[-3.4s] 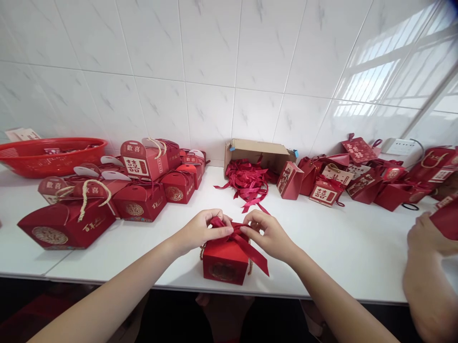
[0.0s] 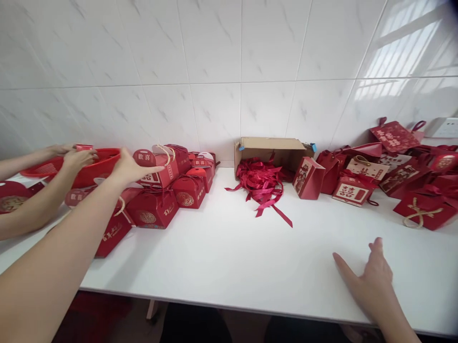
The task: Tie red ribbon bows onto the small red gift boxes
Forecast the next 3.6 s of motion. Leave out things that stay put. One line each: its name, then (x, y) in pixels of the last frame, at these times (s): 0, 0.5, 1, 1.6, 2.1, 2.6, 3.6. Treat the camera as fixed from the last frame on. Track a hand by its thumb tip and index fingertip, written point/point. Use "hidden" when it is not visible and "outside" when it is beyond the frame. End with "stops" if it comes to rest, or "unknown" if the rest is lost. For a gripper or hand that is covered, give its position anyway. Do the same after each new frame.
red gift box with rope handle and rounded flaps: (157, 167) (180, 163) (222, 211) (237, 239) (235, 239) (242, 241) (246, 245)
long red satin ribbon: (281, 214) (281, 214) (281, 214) (287, 196) hidden hidden (279, 253)

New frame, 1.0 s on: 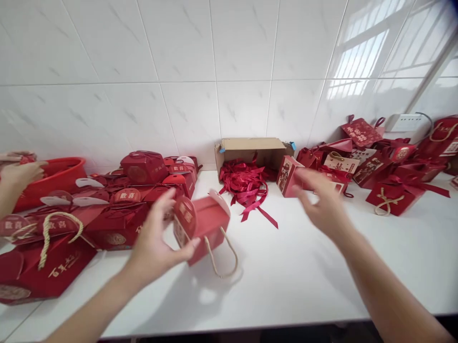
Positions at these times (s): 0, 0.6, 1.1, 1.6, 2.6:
red gift box with rope handle and rounded flaps: (203, 227) (220, 258) (219, 257) (226, 259) (231, 263)
long red satin ribbon: (267, 216) (271, 204) hidden hidden (264, 269)
left hand: (195, 237)/(172, 193) (198, 266)/(205, 229) (204, 247)/(216, 227) (211, 247)/(225, 224) (231, 240)/(238, 243)
right hand: (294, 191)/(294, 178) (297, 205)/(301, 216) unknown

